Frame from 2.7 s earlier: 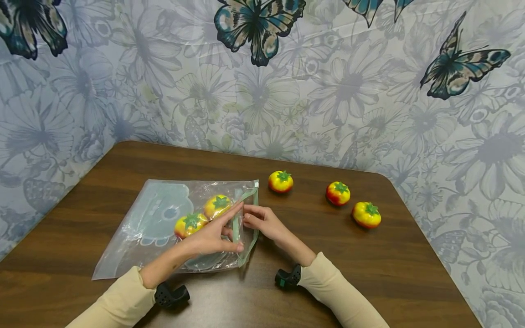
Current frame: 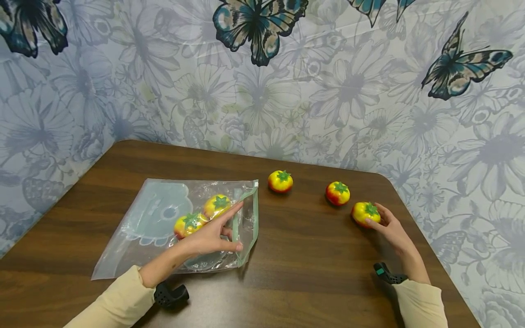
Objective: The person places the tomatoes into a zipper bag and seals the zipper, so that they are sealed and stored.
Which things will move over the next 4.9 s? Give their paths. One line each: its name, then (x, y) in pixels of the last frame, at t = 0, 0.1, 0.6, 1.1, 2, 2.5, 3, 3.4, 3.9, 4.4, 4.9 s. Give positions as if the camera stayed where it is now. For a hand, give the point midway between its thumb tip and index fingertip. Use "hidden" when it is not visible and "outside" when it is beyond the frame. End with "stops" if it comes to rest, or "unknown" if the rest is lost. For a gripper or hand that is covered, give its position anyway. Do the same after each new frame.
yellow-red tomato: (366, 214) (366, 214) (365, 214) (365, 210) (336, 196) (302, 196) (270, 205) (258, 209) (253, 214) stops
right hand: (373, 212) (372, 212) (371, 212) (371, 209) (340, 197) (305, 196) (273, 206) (261, 209) (253, 214) stops

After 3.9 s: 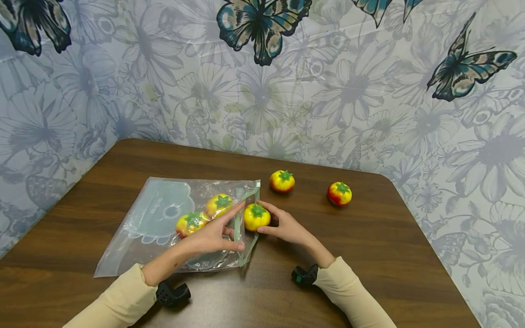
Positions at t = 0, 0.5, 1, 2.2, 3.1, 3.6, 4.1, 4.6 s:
yellow-red tomato: (257, 217) (254, 217) (253, 218) (248, 220) (242, 219) (232, 222) (225, 222) (224, 225)
right hand: (257, 216) (257, 216) (261, 218) (255, 217) (252, 221) (248, 225) stops

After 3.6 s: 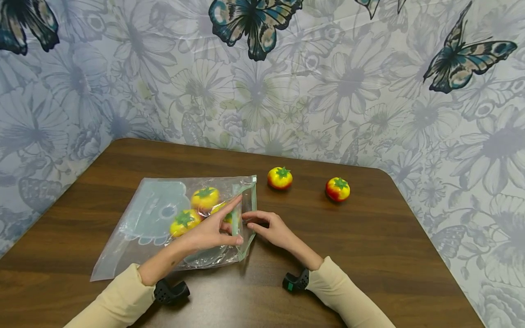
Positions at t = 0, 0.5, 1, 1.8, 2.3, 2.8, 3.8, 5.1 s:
yellow-red tomato: (227, 219) (222, 221) (221, 229) stops
yellow-red tomato: (337, 190) (337, 190) (337, 190) (337, 190) (337, 190) (337, 190) (339, 191) (302, 191)
right hand: (244, 222) (244, 226) (243, 224) (275, 205) (334, 186) (358, 186) (346, 190) (307, 189)

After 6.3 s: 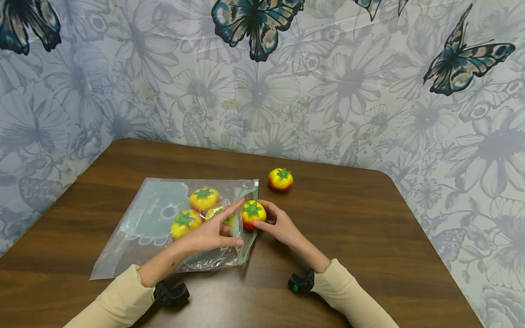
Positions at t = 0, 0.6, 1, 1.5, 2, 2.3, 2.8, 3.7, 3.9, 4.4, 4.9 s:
yellow-red tomato: (253, 214) (255, 218) (255, 222) (254, 222) (251, 221) (245, 221) (231, 218) (224, 214) stops
right hand: (255, 212) (256, 216) (259, 219) (262, 221) (258, 221) (253, 221) (248, 224) (247, 225) (249, 221) (290, 188) (296, 181)

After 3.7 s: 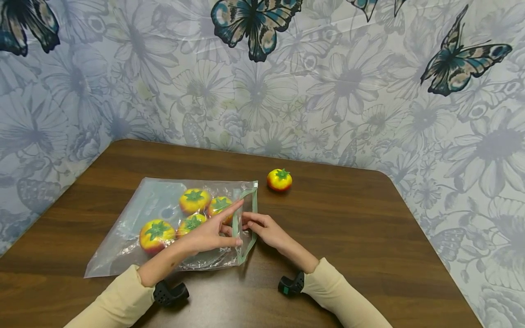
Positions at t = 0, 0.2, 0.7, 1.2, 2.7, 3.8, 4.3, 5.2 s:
yellow-red tomato: (279, 180) (279, 180) (279, 180) (279, 180) (280, 182) (272, 200) (259, 212) (252, 218)
right hand: (243, 221) (246, 217) (286, 185) (293, 179) (286, 180) (278, 199) (265, 210) (256, 216)

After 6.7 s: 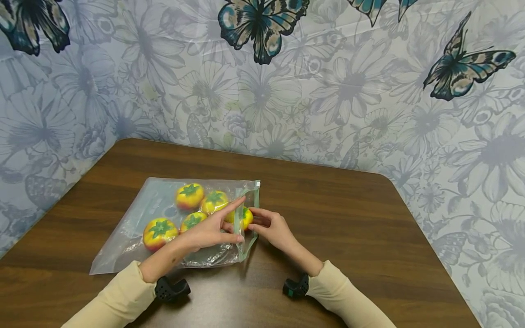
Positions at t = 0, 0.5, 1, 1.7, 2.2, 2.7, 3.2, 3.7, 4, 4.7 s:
clear zipper bag: (185, 223) (184, 223) (186, 226) (186, 225) (185, 223) (184, 219) (184, 219) (186, 224) (190, 224) (213, 237)
yellow-red tomato: (195, 226) (195, 226) (195, 226) (195, 226) (195, 226) (195, 226) (195, 226) (195, 226) (199, 225) (231, 236)
yellow-red tomato: (215, 203) (215, 203) (215, 203) (215, 203) (215, 203) (215, 203) (215, 203) (215, 203) (218, 206) (238, 207)
yellow-red tomato: (241, 219) (237, 221) (236, 224) (228, 223) (228, 218) (228, 218) (228, 218) (228, 218) (231, 218) (254, 217)
yellow-red tomato: (161, 234) (161, 234) (161, 234) (161, 234) (161, 234) (161, 234) (161, 234) (161, 234) (162, 235) (205, 258)
yellow-red tomato: (190, 196) (190, 196) (190, 196) (190, 196) (190, 196) (190, 196) (190, 196) (190, 196) (193, 200) (210, 212)
left hand: (244, 218) (244, 217) (246, 219) (246, 218) (244, 215) (243, 213) (244, 214) (248, 215) (239, 211) (184, 177)
right hand: (247, 219) (246, 222) (249, 226) (247, 228) (262, 225) (249, 246) (241, 256) (250, 258) (260, 254) (300, 236)

